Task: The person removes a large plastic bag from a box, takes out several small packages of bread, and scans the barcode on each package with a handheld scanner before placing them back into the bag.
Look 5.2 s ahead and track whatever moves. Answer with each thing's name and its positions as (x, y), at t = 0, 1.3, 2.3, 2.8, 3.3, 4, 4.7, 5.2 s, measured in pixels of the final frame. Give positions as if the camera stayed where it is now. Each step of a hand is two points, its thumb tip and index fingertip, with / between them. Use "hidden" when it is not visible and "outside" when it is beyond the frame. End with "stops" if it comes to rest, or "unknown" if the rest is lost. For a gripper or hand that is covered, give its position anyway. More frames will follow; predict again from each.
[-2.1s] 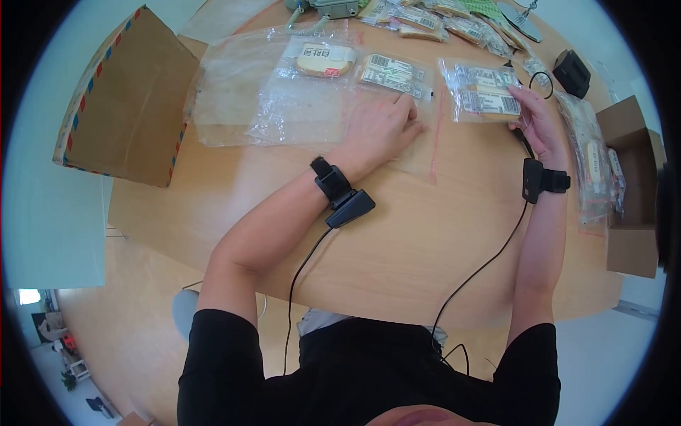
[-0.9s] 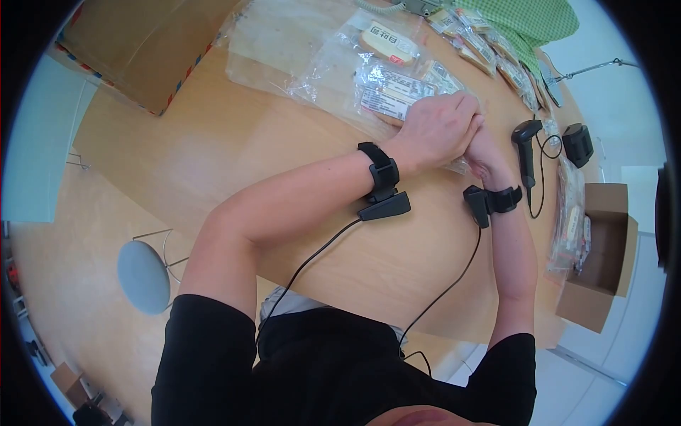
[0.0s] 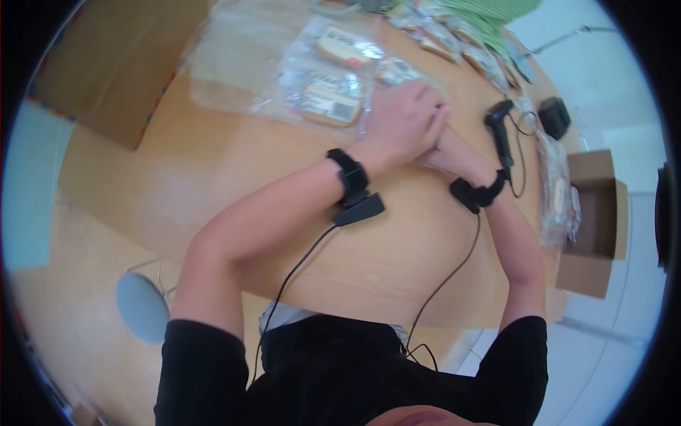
large clear plastic bag with red strip: (351, 91) (356, 96) (356, 96) (356, 96) (356, 96) (356, 96) (360, 90) (364, 94)
small packaged bread slice: hidden (491, 70) (460, 115) (459, 115) (459, 116) (473, 132) (491, 150) (447, 146)
left hand: (446, 112)/(434, 106) (434, 123)/(431, 101) (434, 121)/(434, 95) (437, 124)/(434, 100) (432, 124)/(430, 99) (444, 139)/(444, 117) (440, 118)/(427, 112) (448, 124)/(436, 119)
right hand: (408, 149)/(402, 121) (492, 84)/(499, 76) (501, 141)/(517, 123) (507, 150)/(517, 117) (497, 146)/(512, 118) (483, 137)/(479, 119) (503, 139)/(494, 136) (465, 147)/(451, 142)

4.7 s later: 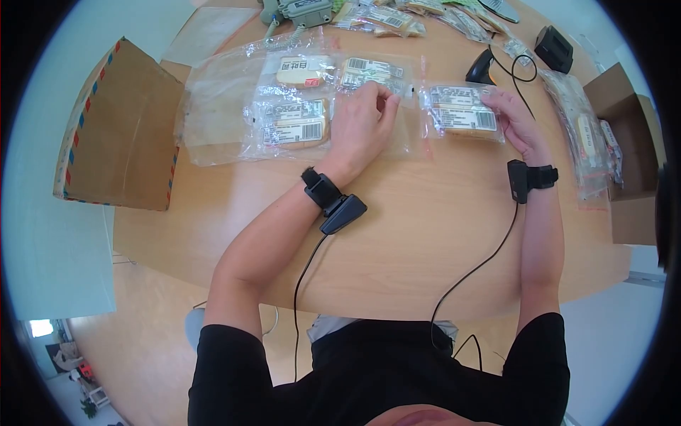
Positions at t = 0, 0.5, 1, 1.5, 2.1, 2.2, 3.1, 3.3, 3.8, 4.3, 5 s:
large clear plastic bag with red strip: (335, 101) (336, 105) (333, 101) (334, 102) (334, 105) (339, 91) (576, 108) (574, 104) (578, 126) stops
large clear plastic bag with red strip: (234, 106) (234, 106) (234, 106) (234, 106) (234, 106) (234, 106) (234, 106) (234, 106) (234, 106) (268, 94) (268, 98)
small packaged bread slice: (303, 72) (303, 72) (303, 72) (303, 72) (300, 73) (313, 61) hidden hidden hidden hidden hidden
small packaged bread slice: (372, 76) (372, 76) (372, 76) (372, 76) (368, 64) (379, 54) hidden hidden hidden hidden hidden
small packaged bread slice: (464, 111) (409, 127) (360, 127) (348, 128) hidden hidden hidden hidden hidden hidden hidden
small packaged bread slice: hidden hidden hidden hidden hidden hidden hidden hidden hidden (403, 22) (383, 28)
small packaged bread slice: hidden hidden hidden hidden hidden hidden hidden hidden hidden (375, 18) (360, 21)
left hand: (398, 101)/(386, 100) (404, 104)/(393, 104) (402, 106)/(393, 107) (401, 109)/(392, 109) (405, 103)/(401, 98) (410, 104)/(408, 98) (396, 107)/(390, 84) (394, 107)/(390, 85) (380, 104)/(372, 78) (339, 99)/(324, 78) (337, 98)/(324, 78)
right hand: (482, 93)/(475, 94) (437, 119)/(426, 118) (402, 115)/(402, 119) (426, 92)/(415, 94) (386, 75)/(383, 71) (401, 61)/(399, 55) (597, 126)/(599, 130) (601, 129)/(600, 130) (554, 103)/(556, 86) (413, 71)/(424, 37) (395, 47)/(396, 23)

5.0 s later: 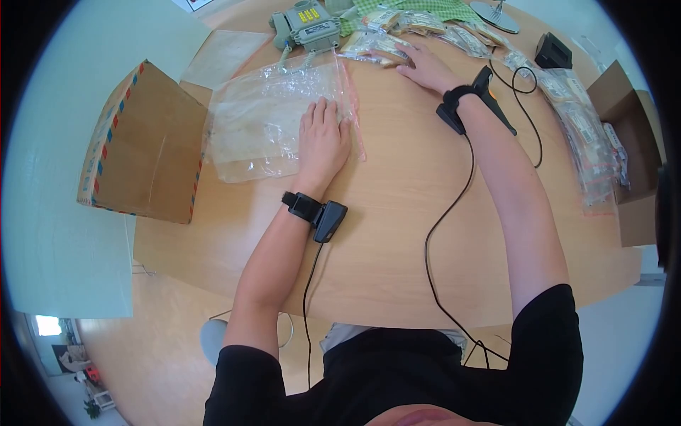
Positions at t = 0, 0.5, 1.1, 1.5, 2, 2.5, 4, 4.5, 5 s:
black handheld barcode scanner: (487, 94) (487, 94) (487, 94) (487, 94) (500, 92) (504, 91) (508, 103) stops
large clear plastic bag with red strip: (282, 120) (281, 117) (297, 118) (296, 123) stops
small packaged bread slice: (385, 51) (421, 107) (446, 81) (436, 116) (428, 126) (421, 128) (433, 133) (444, 121) (446, 117)
small packaged bread slice: hidden (420, 118) (439, 90) (444, 90) (450, 89) stops
small packaged bread slice: (364, 46) (394, 89) (411, 63) stops
left hand: (344, 121)/(332, 102) (346, 122)/(334, 102) (372, 135)/(364, 110) (403, 126)/(391, 103) (407, 127)/(403, 122) (386, 134)/(404, 120) (399, 136)/(411, 124) (389, 120)/(381, 100) (345, 111)/(335, 113)
right hand: (398, 69)/(398, 45) (440, 134)/(437, 101) (451, 95)/(457, 79) (462, 109)/(454, 112) (496, 106)/(514, 84) (513, 105)/(508, 90) (501, 92)/(509, 89) (466, 107)/(453, 103) (473, 103)/(459, 101)

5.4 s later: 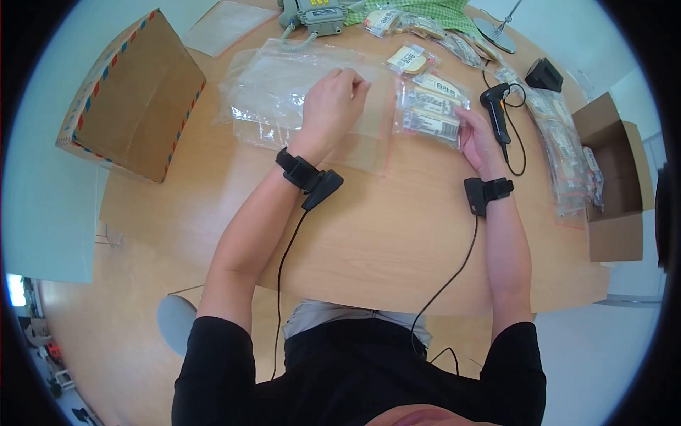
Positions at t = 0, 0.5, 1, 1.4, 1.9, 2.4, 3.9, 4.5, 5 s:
black handheld barcode scanner: (497, 112) (497, 112) (497, 112) (497, 112) (497, 112) (497, 112) (497, 112) (496, 103) (453, 92)
large clear plastic bag with red strip: (314, 104) (325, 109) (318, 111) (321, 115) (324, 111) (322, 112) (333, 112) stops
small packaged bread slice: (431, 115) (415, 87) (362, 82) (345, 82) (324, 85) (310, 79) stops
small packaged bread slice: (439, 86) (439, 86) (439, 86) (439, 86) (439, 86) (439, 86) (415, 109) (397, 96) (398, 96)
left hand: (366, 85)/(357, 87) (391, 101)/(383, 99) (390, 97)/(381, 95) (386, 98)/(377, 89) (390, 104)/(366, 78) (384, 97)/(361, 71) (390, 111)/(384, 98) (378, 100)/(373, 95) (379, 102)/(377, 93)
right hand: (457, 107)/(448, 103) (444, 85)/(433, 83) (391, 89)/(384, 77) (384, 89)/(379, 77) (382, 110)/(366, 92) (350, 105)/(339, 85) (442, 101)/(438, 112) (488, 119)/(502, 101) (470, 123)/(457, 90)

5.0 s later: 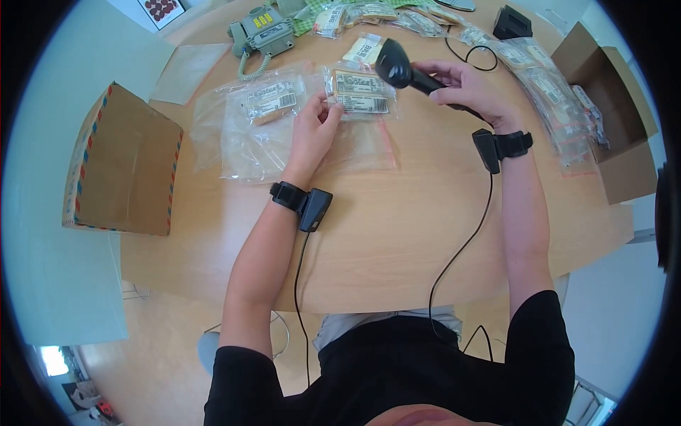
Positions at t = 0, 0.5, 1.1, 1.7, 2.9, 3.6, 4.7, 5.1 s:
black handheld barcode scanner: (406, 72) (446, 62) (455, 63) (456, 70) stops
small packaged bread slice: (361, 93) (371, 100) (382, 108) (392, 83) (341, 98) (329, 99) (316, 92) (314, 89)
left hand: (340, 105)/(338, 96) (346, 111)/(341, 98) (353, 117)/(351, 106) (358, 120)/(342, 100) (347, 114)/(343, 108) (343, 109)/(341, 105) (349, 115)/(345, 111) (353, 116)/(349, 113)
right hand: (435, 99)/(414, 68) (447, 83)/(450, 56) (450, 68)/(464, 52) (421, 70)/(414, 72) (371, 80)/(367, 81) (363, 87)/(366, 91) (350, 92)/(364, 96) (379, 63)/(379, 56)

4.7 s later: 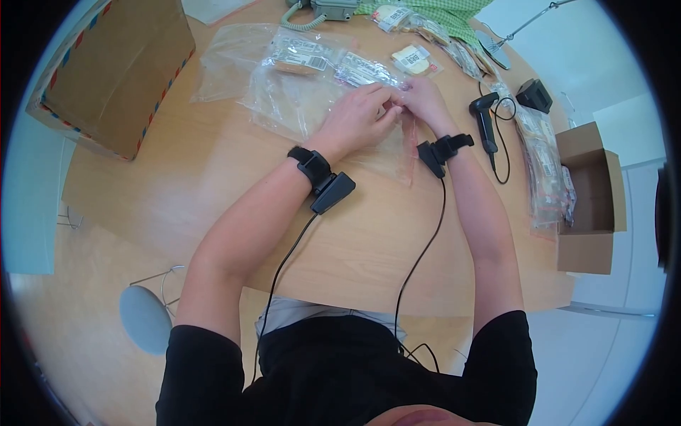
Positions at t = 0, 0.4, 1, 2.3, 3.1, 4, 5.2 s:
small packaged bread slice: (413, 60) (413, 60) (440, 89) (412, 97) (400, 95) (400, 99) (454, 96)
left hand: (400, 112)/(394, 106) (400, 114)/(393, 109) (396, 115)/(390, 110) (400, 105)/(382, 99) (387, 94)/(381, 88) (380, 92)/(381, 89) (401, 124)/(393, 110)
right hand: (392, 89)/(401, 99) (426, 77)/(427, 71) (436, 112)/(443, 97) (455, 113)/(445, 107) (482, 126)/(490, 101) (474, 128)/(487, 100) (484, 101)/(474, 100)

